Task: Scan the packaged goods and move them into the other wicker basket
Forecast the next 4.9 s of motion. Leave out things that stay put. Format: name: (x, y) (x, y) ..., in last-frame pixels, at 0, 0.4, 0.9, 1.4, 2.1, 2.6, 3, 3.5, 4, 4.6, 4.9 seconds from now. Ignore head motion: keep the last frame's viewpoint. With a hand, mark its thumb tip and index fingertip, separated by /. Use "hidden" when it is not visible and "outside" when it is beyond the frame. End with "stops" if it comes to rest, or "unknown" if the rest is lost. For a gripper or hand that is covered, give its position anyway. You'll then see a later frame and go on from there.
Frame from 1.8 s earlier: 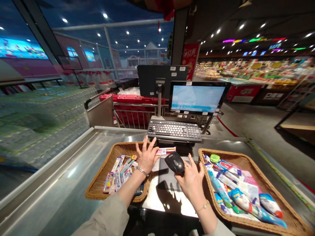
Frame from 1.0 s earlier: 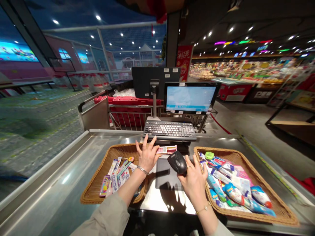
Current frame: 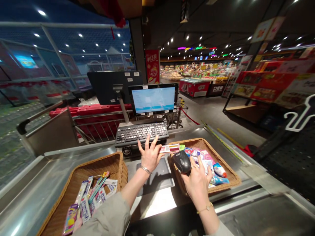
black handheld barcode scanner: (182, 162) (191, 162) (201, 163) (209, 164) (189, 159) (162, 161) (144, 166) (134, 170) (134, 173) (138, 173) (138, 174)
pink toothbrush pack: (167, 149) (175, 150) (184, 152) (195, 153) (204, 163) stops
left hand: (163, 153)/(162, 147) (174, 154)/(172, 147) (184, 156)/(182, 149) (194, 155)/(193, 149) (178, 152)/(171, 140) (148, 162)/(139, 150) (122, 173)/(114, 162) (100, 187)/(95, 176) (99, 192)/(102, 179) (107, 185)/(112, 179) (108, 187)/(110, 180)
right hand: (184, 169)/(188, 159) (194, 168)/(197, 160) (204, 171)/(208, 162) (211, 171)/(215, 164) (190, 164)/(194, 157) (165, 168)/(166, 158) (147, 172)/(148, 163) (137, 176)/(138, 170) (136, 178)/(138, 173) (139, 179)/(142, 175) (139, 179)/(142, 176)

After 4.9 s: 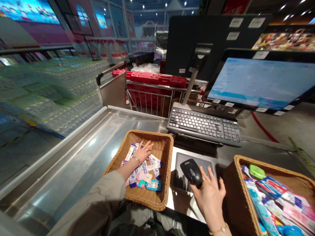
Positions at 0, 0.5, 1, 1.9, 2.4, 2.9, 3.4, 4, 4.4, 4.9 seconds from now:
black handheld barcode scanner: (191, 172) (192, 174) (193, 175) (194, 173) (204, 176) (209, 177) (213, 181) (217, 183) (236, 187) (277, 204)
white and purple toothbrush pack: (154, 159) (154, 159) (155, 157) (170, 151) (188, 152) (196, 154) (198, 155) (201, 155) (214, 155) (249, 162)
left hand: (149, 158)/(151, 154) (150, 159)/(151, 155) (153, 158)/(153, 154) (163, 153)/(165, 148) (182, 155)/(183, 149) (190, 157)/(192, 152) (193, 159)/(195, 154) (196, 160)/(198, 155) (210, 161)/(212, 155) (248, 170)/(250, 164)
right hand: (194, 182)/(195, 178) (194, 183)/(196, 179) (197, 185)/(198, 178) (199, 186)/(198, 177) (210, 189)/(208, 181) (216, 192)/(213, 181) (220, 197)/(217, 185) (224, 200)/(221, 186) (244, 205)/(245, 188) (282, 219)/(291, 206)

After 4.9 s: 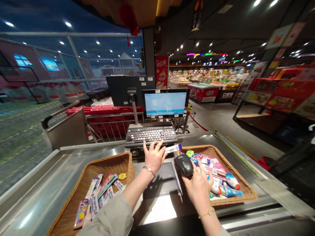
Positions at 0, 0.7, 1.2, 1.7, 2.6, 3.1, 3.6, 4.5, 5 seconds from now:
black handheld barcode scanner: (184, 166) (212, 168) (231, 176) (232, 175) (173, 163) (154, 167) (149, 171) (154, 172) (155, 173)
white and purple toothbrush pack: (171, 149) (189, 153) (202, 158) (207, 156) (211, 162) stops
left hand: (167, 153)/(167, 149) (187, 156)/(187, 152) (200, 156)/(200, 155) (205, 155)/(206, 149) (152, 162)/(151, 154) (124, 171)/(124, 163) (115, 180)/(118, 170) (121, 179)/(121, 176) (120, 178)/(121, 177)
right hand: (186, 173)/(188, 163) (212, 175)/(217, 171) (229, 182)/(235, 179) (231, 182)/(236, 178) (175, 171)/(176, 166) (156, 176)/(158, 171) (149, 178)/(151, 174) (154, 179)/(158, 176) (155, 180)/(159, 177)

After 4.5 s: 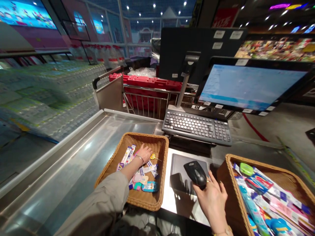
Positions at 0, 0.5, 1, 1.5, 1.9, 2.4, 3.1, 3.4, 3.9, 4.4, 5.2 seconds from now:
black handheld barcode scanner: (195, 173) (196, 174) (196, 174) (196, 175) (201, 176) (207, 179) (212, 181) (212, 180) (213, 180) (238, 183) outside
small yellow lollipop-shaped item: (153, 157) (153, 156) (153, 154) (149, 152) (153, 149) (171, 153) (186, 155) (188, 155) (191, 154) (205, 155) (252, 177)
left hand: (151, 157)/(151, 154) (150, 156)/(151, 155) (151, 154)/(156, 150) (148, 154)/(152, 149) (152, 153)/(154, 146) (172, 158)/(172, 149) (190, 162)/(189, 152) (192, 162)/(191, 152) (195, 161)/(195, 152) (213, 165)/(212, 155) (276, 193)/(274, 180)
right hand: (196, 182)/(199, 178) (197, 184)/(200, 180) (198, 186)/(199, 181) (200, 188)/(198, 181) (206, 191)/(202, 182) (214, 195)/(210, 181) (219, 198)/(212, 182) (221, 198)/(213, 183) (222, 198)/(216, 183) (243, 198)/(249, 182) outside

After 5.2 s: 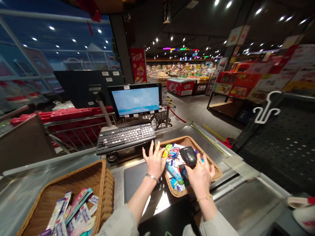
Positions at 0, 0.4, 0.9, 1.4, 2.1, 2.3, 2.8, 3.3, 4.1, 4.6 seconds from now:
black handheld barcode scanner: (188, 156) (199, 155) (194, 152) (156, 156) (111, 182) (105, 188) (103, 189) (104, 185) (110, 182) (113, 180)
small yellow lollipop-shaped item: (165, 153) (181, 154) (185, 155) (190, 155) stops
teal toothbrush pack: (79, 205) (79, 205) (79, 205) (79, 205) (79, 205) (79, 205) (80, 204) (82, 203) (78, 192) (83, 184)
left hand: (167, 156)/(165, 149) (183, 156)/(184, 149) (179, 153)/(177, 144) (140, 163)/(138, 153) (79, 195)/(79, 184) (74, 200)/(74, 190) (74, 219)/(77, 201) (76, 221)/(78, 204) (75, 198)/(77, 189) (77, 194)/(76, 184)
right hand: (188, 162)/(195, 155) (199, 160)/(205, 155) (192, 157)/(199, 150) (156, 164)/(159, 155) (115, 190)/(116, 179) (109, 196)/(110, 183) (106, 197)/(107, 185) (107, 193)/(107, 183) (115, 189)/(112, 180) (118, 187)/(115, 179)

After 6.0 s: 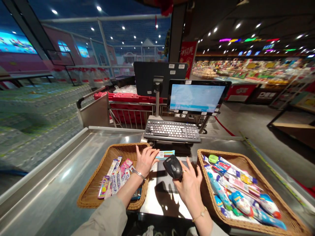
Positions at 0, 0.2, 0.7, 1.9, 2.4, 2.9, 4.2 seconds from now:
black handheld barcode scanner: (173, 167) (173, 167) (174, 167) (194, 168) (219, 175) (255, 187) (214, 168)
teal toothbrush pack: (164, 154) (164, 154) (165, 154) (184, 153) (203, 158) (223, 167) hidden
left hand: (158, 160)/(159, 151) (158, 159)/(160, 150) (159, 158)/(160, 150) (176, 155)/(179, 147) (195, 159)/(198, 152) (214, 169)/(217, 161) (175, 163)/(176, 153)
right hand: (179, 178)/(175, 169) (179, 178)/(175, 169) (180, 178)/(175, 170) (201, 180)/(197, 168) (219, 183)/(222, 173) (252, 195)/(255, 193) (215, 178)/(215, 174)

